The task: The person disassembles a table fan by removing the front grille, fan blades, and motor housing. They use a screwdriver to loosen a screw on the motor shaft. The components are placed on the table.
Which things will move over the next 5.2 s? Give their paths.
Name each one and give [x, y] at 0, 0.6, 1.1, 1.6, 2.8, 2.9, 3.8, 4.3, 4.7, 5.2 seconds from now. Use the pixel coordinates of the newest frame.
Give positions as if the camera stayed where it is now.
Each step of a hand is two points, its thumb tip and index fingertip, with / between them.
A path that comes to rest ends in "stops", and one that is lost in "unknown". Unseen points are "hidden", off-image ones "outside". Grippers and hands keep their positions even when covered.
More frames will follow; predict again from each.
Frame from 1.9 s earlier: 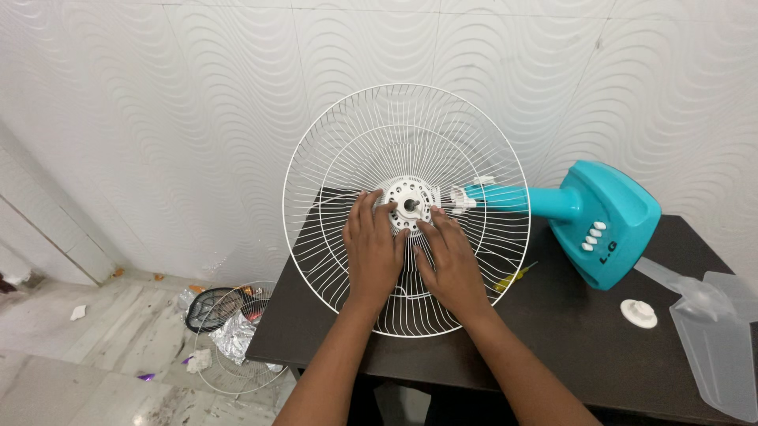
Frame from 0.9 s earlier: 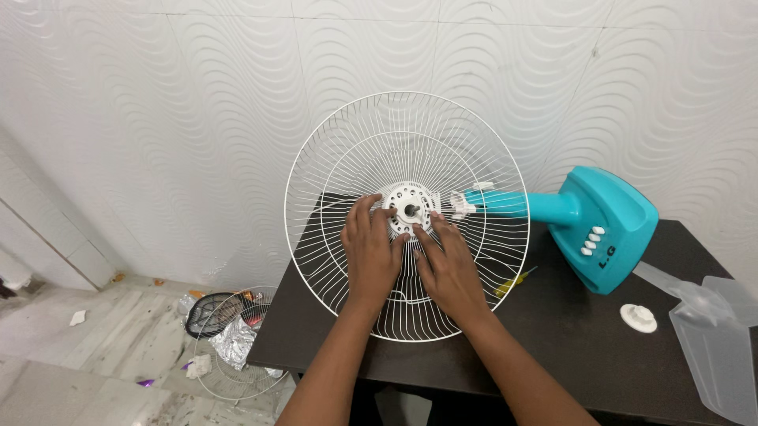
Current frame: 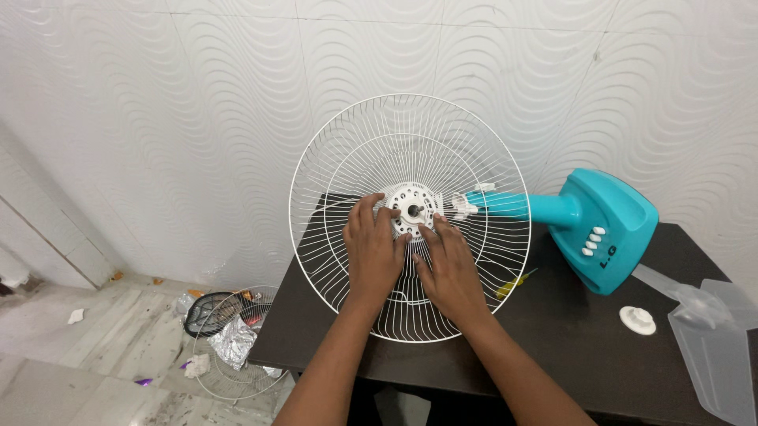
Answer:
left hand: [411, 235]/[395, 214] [420, 227]/[418, 194] [423, 229]/[420, 195] [406, 230]/[396, 209] [412, 239]/[396, 221] [412, 239]/[396, 221] [406, 292]/[379, 236] stops
right hand: [415, 257]/[423, 227] [413, 256]/[425, 225] [417, 256]/[426, 226] [426, 228]/[432, 211] [428, 221]/[429, 212] [429, 221]/[429, 212] [393, 217]/[415, 197] [404, 227]/[399, 200] [413, 226]/[394, 205] [423, 226]/[395, 214]

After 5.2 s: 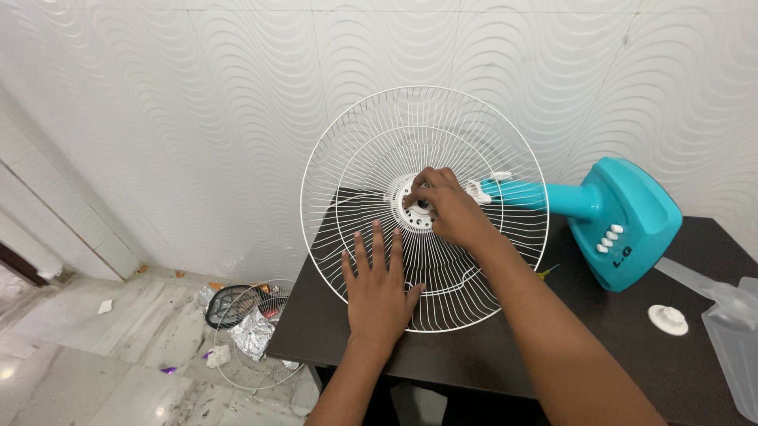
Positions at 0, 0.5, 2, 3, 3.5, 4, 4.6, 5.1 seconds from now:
left hand: [423, 286]/[396, 229] [421, 285]/[391, 231] [417, 281]/[390, 231] [420, 281]/[392, 229] [421, 283]/[393, 231] [409, 239]/[394, 219] [428, 211]/[424, 181] [438, 220]/[410, 186]
right hand: [437, 217]/[408, 206] [400, 211]/[435, 194] [403, 220]/[405, 195] [402, 207]/[421, 188] [426, 219]/[404, 200] [422, 226]/[435, 196] [426, 229]/[437, 210] [425, 234]/[440, 195]

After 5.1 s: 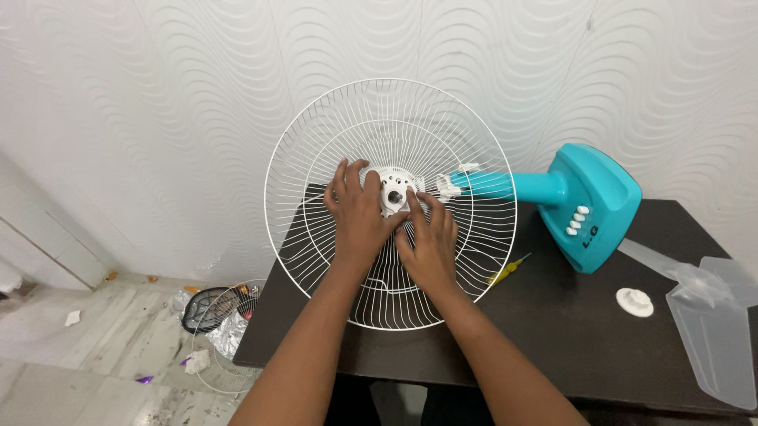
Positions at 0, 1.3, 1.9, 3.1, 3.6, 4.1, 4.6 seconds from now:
left hand: [410, 217]/[379, 183] [377, 204]/[399, 178] [390, 214]/[400, 181] [392, 217]/[406, 186] [394, 207]/[400, 179] [410, 206]/[381, 194] [397, 222]/[409, 189]
right hand: [398, 231]/[411, 190] [399, 229]/[409, 202] [401, 233]/[406, 213] [404, 235]/[398, 215] [407, 230]/[403, 211] [408, 236]/[408, 197] [405, 235]/[409, 215]

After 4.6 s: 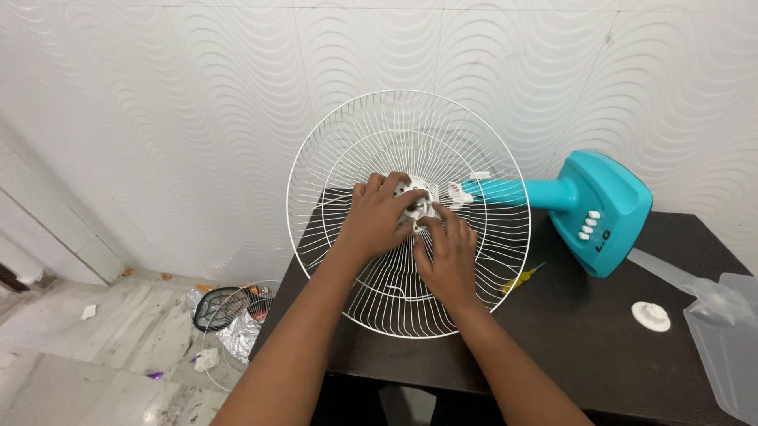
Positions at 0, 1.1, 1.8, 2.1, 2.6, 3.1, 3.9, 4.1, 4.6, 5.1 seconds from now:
white plastic locking ring: [415, 206] [409, 208] [414, 209] [415, 209] [403, 217] stops
left hand: [411, 226]/[423, 195] [420, 232]/[399, 190] [409, 226]/[425, 200] [410, 220]/[423, 196] [407, 234]/[401, 203] [406, 240]/[393, 207] [335, 238]/[323, 214] [384, 248]/[360, 204] [386, 240]/[364, 203] [379, 239]/[361, 208]
right hand: [418, 240]/[423, 220] [414, 239]/[423, 207] [416, 240]/[414, 223] [416, 240]/[416, 221] [413, 240]/[417, 216] [411, 243]/[418, 211] [409, 242]/[404, 220] [411, 241]/[405, 217] [404, 241]/[407, 221] [393, 237]/[412, 205]

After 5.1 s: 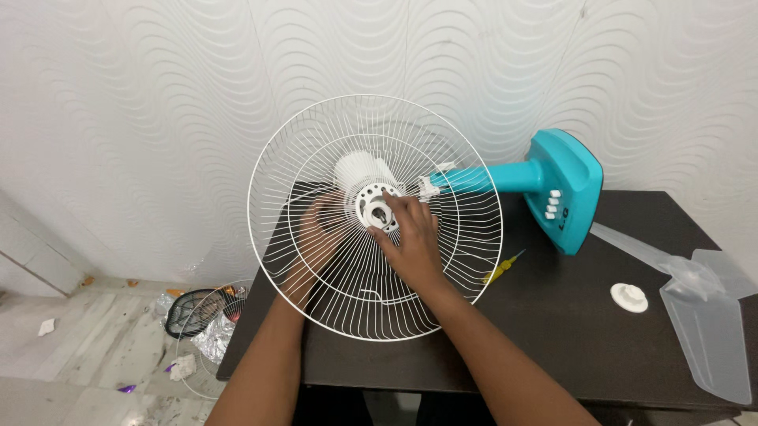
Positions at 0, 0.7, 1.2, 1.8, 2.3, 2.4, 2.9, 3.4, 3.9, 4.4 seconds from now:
white wire fan grille: [375, 214] [370, 235] [367, 238] [368, 239] [370, 243] [371, 242] [372, 239] [390, 259] [412, 226] [416, 251]
white plastic locking ring: [378, 214] [380, 230] [379, 236] [415, 225] [440, 237] [439, 245] [438, 235] [437, 225] [437, 214] [444, 255]
teal fan body with white motor: [508, 178] [493, 176] [486, 189] stops
left hand: [354, 233]/[333, 203] [348, 238]/[335, 214] [204, 251]/[263, 229] [263, 280]/[264, 236] [264, 286]/[267, 243] [264, 288]/[267, 242] [267, 287]/[273, 241] [273, 288]/[288, 246] [306, 270]/[308, 235] [313, 318]/[310, 277]
right hand: [367, 232]/[384, 197] [367, 248]/[378, 218] [368, 251]/[373, 224] [404, 240]/[410, 209] [429, 241]/[428, 234] [415, 249]/[425, 244] [383, 249]/[384, 242] [380, 252]/[389, 249] [422, 237]/[424, 196] [443, 284]/[443, 241]

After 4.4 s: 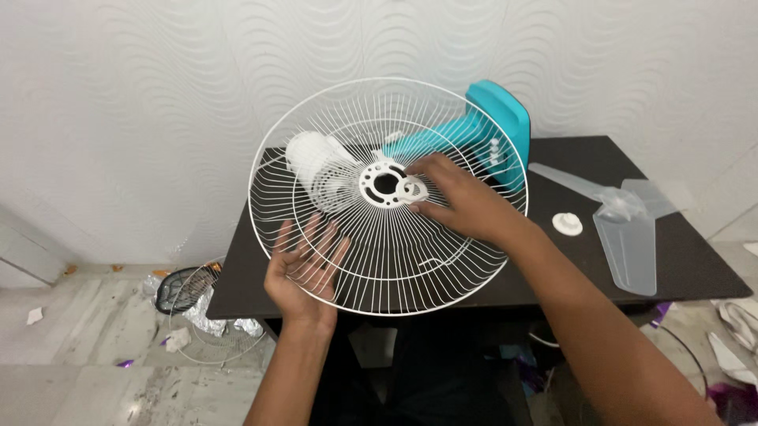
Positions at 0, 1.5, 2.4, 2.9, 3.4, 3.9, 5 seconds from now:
white wire fan grille: [386, 189] [397, 241] [418, 250] [549, 329] [641, 268] [639, 237] [643, 202]
white plastic locking ring: [411, 189] [425, 248] [444, 261] [581, 374] [673, 294] hidden hidden
teal fan body with white motor: [445, 136] [445, 136] [445, 136] [445, 136] [445, 136] [445, 136] [439, 120]
round white blade cap: [567, 224] [582, 193] hidden hidden hidden [708, 250] hidden
translucent fan blades: [622, 206] [622, 206] [665, 175] outside [735, 239] [637, 227] [621, 177]
left hand: [294, 253]/[290, 221] [298, 309]/[293, 269] [304, 313]/[304, 271] [408, 355]/[411, 299] [530, 272]/[517, 244] [540, 235]/[520, 224] [344, 185]/[355, 171]
right hand: [411, 214]/[409, 177] [586, 190]/[586, 184] [690, 201]/[689, 210] [732, 214]/[725, 228] [747, 255]/[736, 274] [670, 233]/[697, 235] [604, 287]/[615, 274]

